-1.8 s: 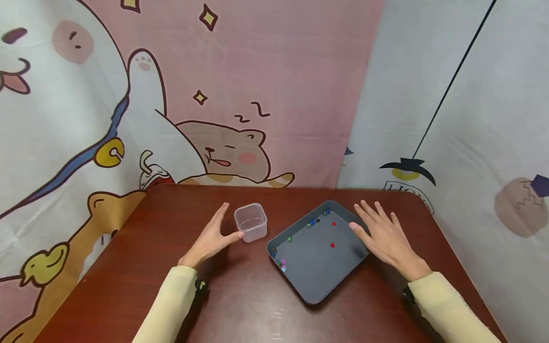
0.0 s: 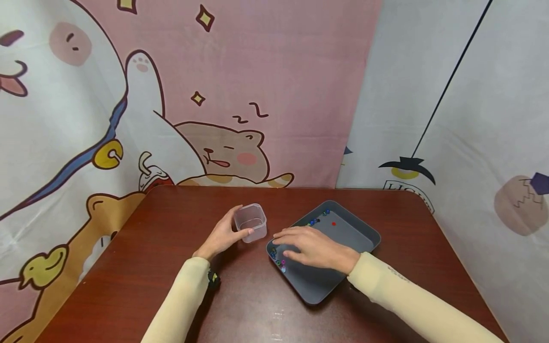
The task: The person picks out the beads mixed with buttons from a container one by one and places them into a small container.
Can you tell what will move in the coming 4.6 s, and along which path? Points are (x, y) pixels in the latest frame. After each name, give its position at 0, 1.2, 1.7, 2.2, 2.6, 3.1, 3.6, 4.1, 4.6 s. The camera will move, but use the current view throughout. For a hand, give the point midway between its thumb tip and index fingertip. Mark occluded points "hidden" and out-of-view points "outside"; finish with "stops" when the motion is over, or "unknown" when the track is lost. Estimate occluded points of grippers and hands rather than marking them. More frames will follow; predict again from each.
green bead: hidden hidden hidden hidden hidden (278, 221) (265, 205) (260, 206) (256, 213)
right hand: (284, 250) (282, 248) (286, 247) (290, 248) (290, 247) (283, 224) (271, 206) (265, 206) (261, 215)

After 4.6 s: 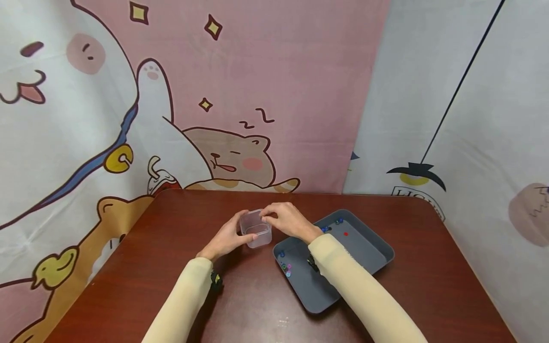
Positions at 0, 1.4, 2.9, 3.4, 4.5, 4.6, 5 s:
green bead: (262, 217) (255, 226) stops
right hand: (266, 219) (286, 221) (288, 259) (290, 260) (291, 261) (291, 260) (291, 255)

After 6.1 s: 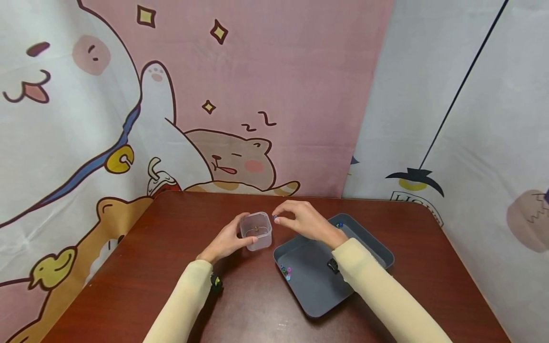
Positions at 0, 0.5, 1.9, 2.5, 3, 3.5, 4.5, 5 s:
blue bead: (275, 218) (266, 214) (265, 221) (260, 229) stops
right hand: (280, 220) (272, 216) (269, 223) (289, 205) (320, 211) (338, 214) (344, 227) (343, 228)

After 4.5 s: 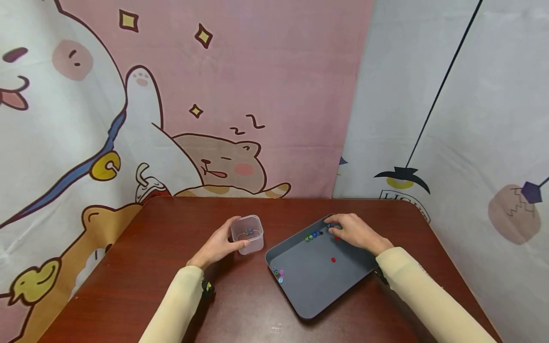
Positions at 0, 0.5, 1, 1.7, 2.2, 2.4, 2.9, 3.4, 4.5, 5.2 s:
blue bead: hidden hidden hidden hidden (324, 235) (323, 235) (321, 221) (304, 212) (258, 214) (254, 222)
right hand: (334, 227) (333, 228) (332, 230) (331, 235) (331, 237) (331, 236) (327, 223) (308, 215) (264, 215) (260, 223)

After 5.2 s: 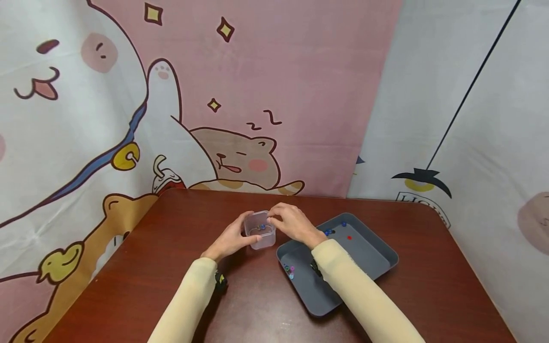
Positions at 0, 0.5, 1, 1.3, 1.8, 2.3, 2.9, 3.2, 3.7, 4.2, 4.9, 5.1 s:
blue bead: (268, 218) (261, 230) stops
blue bead: (327, 233) (327, 233) (327, 233) (327, 233) (327, 233) (327, 233) (327, 233) (327, 233) (329, 234) (332, 220) (317, 205) (310, 203)
right hand: (273, 220) (288, 212) (319, 206) (331, 217) (338, 234) (338, 236) (338, 237) (338, 238) (338, 237) (339, 222) (324, 207) (315, 205)

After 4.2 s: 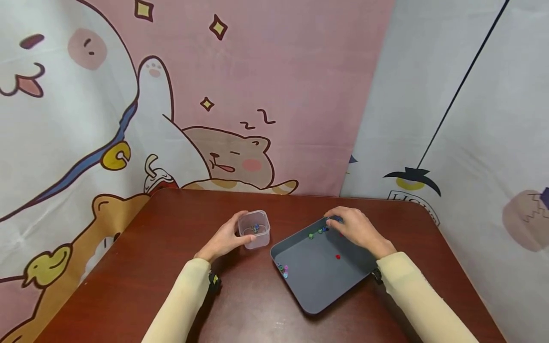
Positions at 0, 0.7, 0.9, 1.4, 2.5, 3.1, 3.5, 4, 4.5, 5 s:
blue bead: (326, 219) (311, 204) (304, 202) (278, 205) (261, 220) (261, 227) stops
right hand: (333, 221) (318, 206) (309, 204) (283, 208) (266, 221) (300, 207) (316, 217) (319, 231) (320, 233) (317, 235)

